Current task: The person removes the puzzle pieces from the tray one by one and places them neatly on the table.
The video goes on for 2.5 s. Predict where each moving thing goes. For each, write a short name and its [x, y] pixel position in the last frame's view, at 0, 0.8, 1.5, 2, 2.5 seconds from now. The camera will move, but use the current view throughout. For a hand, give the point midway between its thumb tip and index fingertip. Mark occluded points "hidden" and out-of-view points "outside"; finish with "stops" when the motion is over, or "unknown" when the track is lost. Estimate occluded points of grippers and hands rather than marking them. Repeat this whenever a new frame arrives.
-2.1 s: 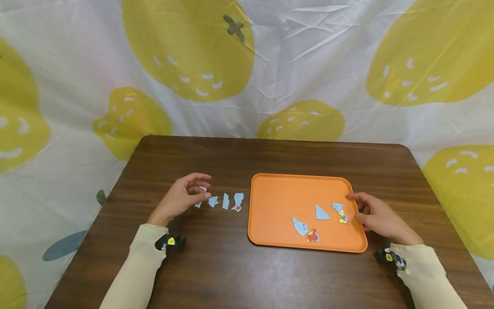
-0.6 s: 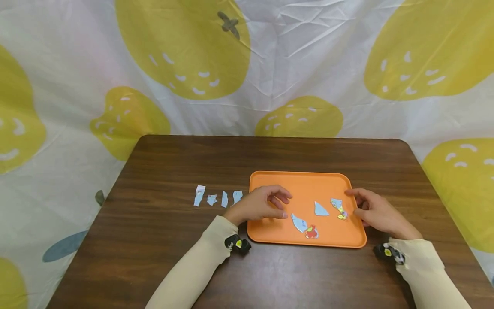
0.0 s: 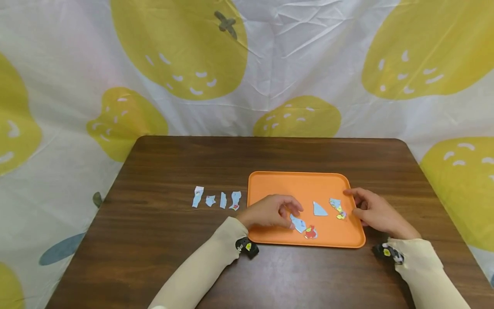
irregular light blue puzzle piece: [299, 224] [299, 228] [299, 223] [296, 217] [278, 201]
left hand: [298, 216] [298, 218] [298, 217] [294, 212] [280, 196]

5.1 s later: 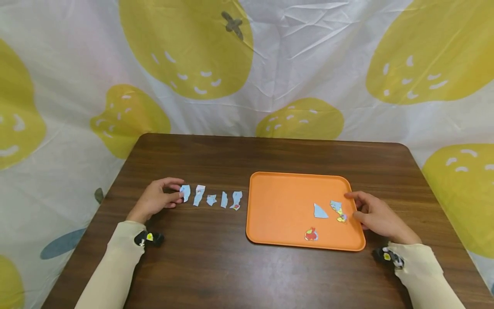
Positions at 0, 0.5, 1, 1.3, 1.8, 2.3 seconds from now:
left hand: [191, 187] [190, 184] [195, 179] [207, 176] [241, 178] [267, 182]

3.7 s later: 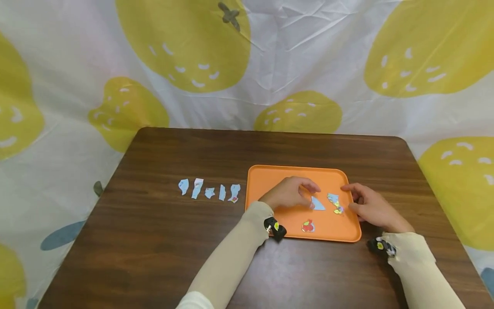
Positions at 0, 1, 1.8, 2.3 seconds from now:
triangular light blue puzzle piece: [317, 204] [318, 204] [310, 189] [292, 180]

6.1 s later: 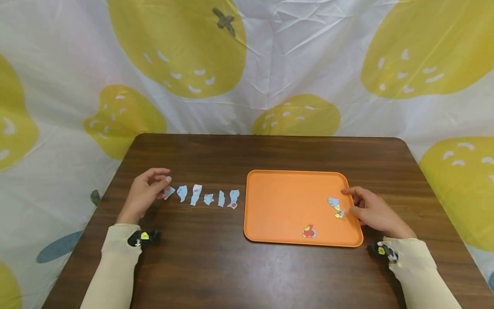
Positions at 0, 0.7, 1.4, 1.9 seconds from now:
left hand: [178, 173] [207, 175] [248, 189] [282, 202]

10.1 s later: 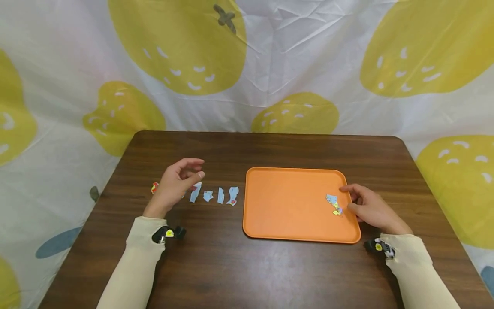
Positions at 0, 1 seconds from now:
left hand: [209, 168] [278, 174]

